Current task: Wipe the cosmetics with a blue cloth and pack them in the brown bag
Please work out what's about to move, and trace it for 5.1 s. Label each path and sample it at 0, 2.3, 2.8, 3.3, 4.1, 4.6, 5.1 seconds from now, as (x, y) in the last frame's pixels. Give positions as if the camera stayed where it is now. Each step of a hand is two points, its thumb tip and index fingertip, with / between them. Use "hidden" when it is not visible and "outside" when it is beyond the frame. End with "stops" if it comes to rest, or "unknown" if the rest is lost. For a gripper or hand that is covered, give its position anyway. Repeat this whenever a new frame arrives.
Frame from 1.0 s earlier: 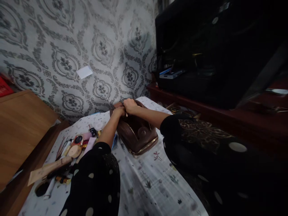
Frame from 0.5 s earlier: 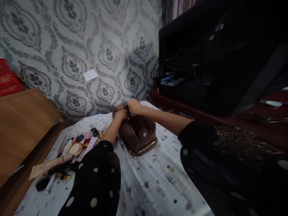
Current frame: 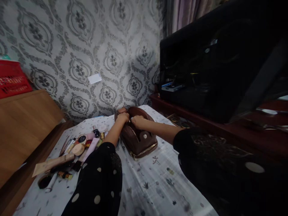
beige cosmetic tube: (130, 119) (137, 120) (132, 118) (132, 117) (130, 115) (129, 115) (132, 115)
right hand: (133, 127)/(133, 124) (136, 101)/(132, 100) (134, 125)/(133, 123) (135, 119)/(133, 118) (130, 110)/(129, 109) (130, 116)/(128, 111) (128, 103)/(130, 106)

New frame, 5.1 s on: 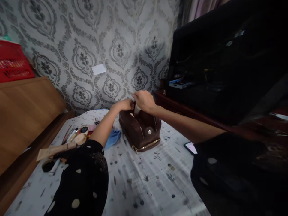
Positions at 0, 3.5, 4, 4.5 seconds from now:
left hand: (132, 109)/(131, 109) (109, 131)/(109, 133) (114, 134)/(108, 130) (112, 136)/(111, 132)
right hand: (135, 97)/(135, 100) (134, 117)/(135, 116) unknown

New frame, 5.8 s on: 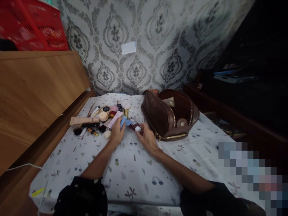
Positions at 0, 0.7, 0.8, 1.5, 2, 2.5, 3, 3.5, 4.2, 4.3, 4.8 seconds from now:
blue cloth: (125, 122) (127, 126) (129, 125) (136, 126) (131, 128) (135, 131) (127, 137) (125, 134) (129, 131) stops
dark red bottle with white cap: (135, 125) (136, 127) (137, 126) (138, 127) (137, 127) (137, 131) (133, 131) (133, 133) stops
left hand: (125, 123)/(125, 120) (125, 126)/(129, 119) (127, 127)/(130, 119) (128, 129)/(134, 121) (125, 127)/(131, 122) (135, 129)/(137, 127) (129, 122)/(128, 128) (124, 119)/(121, 128) (127, 120)/(124, 129) (125, 119)/(123, 128) (127, 122)/(129, 126)
right hand: (137, 131)/(138, 126) (139, 132)/(140, 129) (139, 131)/(140, 127) (141, 131)/(138, 127) (142, 129)/(141, 127) (139, 134)/(135, 132) (136, 133)/(136, 129) (136, 133)/(135, 130) (137, 134)/(136, 129) (137, 134)/(136, 129) (139, 133)/(137, 129)

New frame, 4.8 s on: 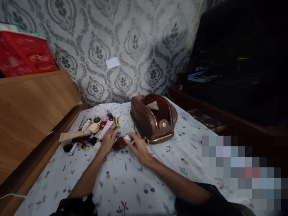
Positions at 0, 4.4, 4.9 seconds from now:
dark red bottle with white cap: (121, 143) (150, 102) (153, 104)
left hand: (116, 130)/(120, 134) (147, 102)/(151, 99) (148, 102)/(155, 99)
right hand: (126, 139)/(125, 136) (152, 104)/(152, 102) (154, 104)/(155, 102)

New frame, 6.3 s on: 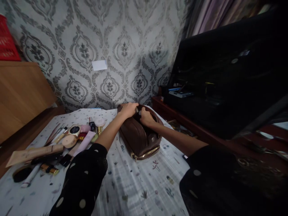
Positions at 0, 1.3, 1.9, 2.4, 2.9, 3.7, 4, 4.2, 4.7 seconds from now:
brown leather cosmetic bag: (140, 134) (138, 133) (137, 133) (141, 133) (138, 132) (141, 133) (147, 133) (142, 133) (142, 133)
left hand: (134, 109)/(138, 108) (139, 112)/(137, 110) (140, 109)/(136, 109) (139, 109)/(137, 108) (141, 111)/(137, 108) (144, 112)/(138, 109) unknown

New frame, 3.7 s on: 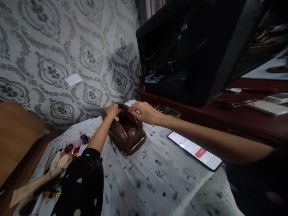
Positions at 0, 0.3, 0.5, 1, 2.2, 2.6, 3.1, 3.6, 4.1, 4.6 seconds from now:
blue cloth: hidden hidden hidden hidden (77, 172) (78, 174) (75, 173) (85, 172) stops
round pink jar: (90, 134) (90, 134) (90, 134) (90, 134) (90, 134) (90, 134) (90, 134) (90, 133) (90, 132) (102, 133)
right hand: (133, 112)/(129, 112) (133, 112)/(130, 113) (134, 113)/(129, 114) (133, 114)/(128, 115) (103, 177)/(103, 181) (92, 176)/(95, 180) (92, 177)/(95, 178) (95, 177)/(95, 180) (98, 178)/(94, 181) (99, 176)/(96, 180)

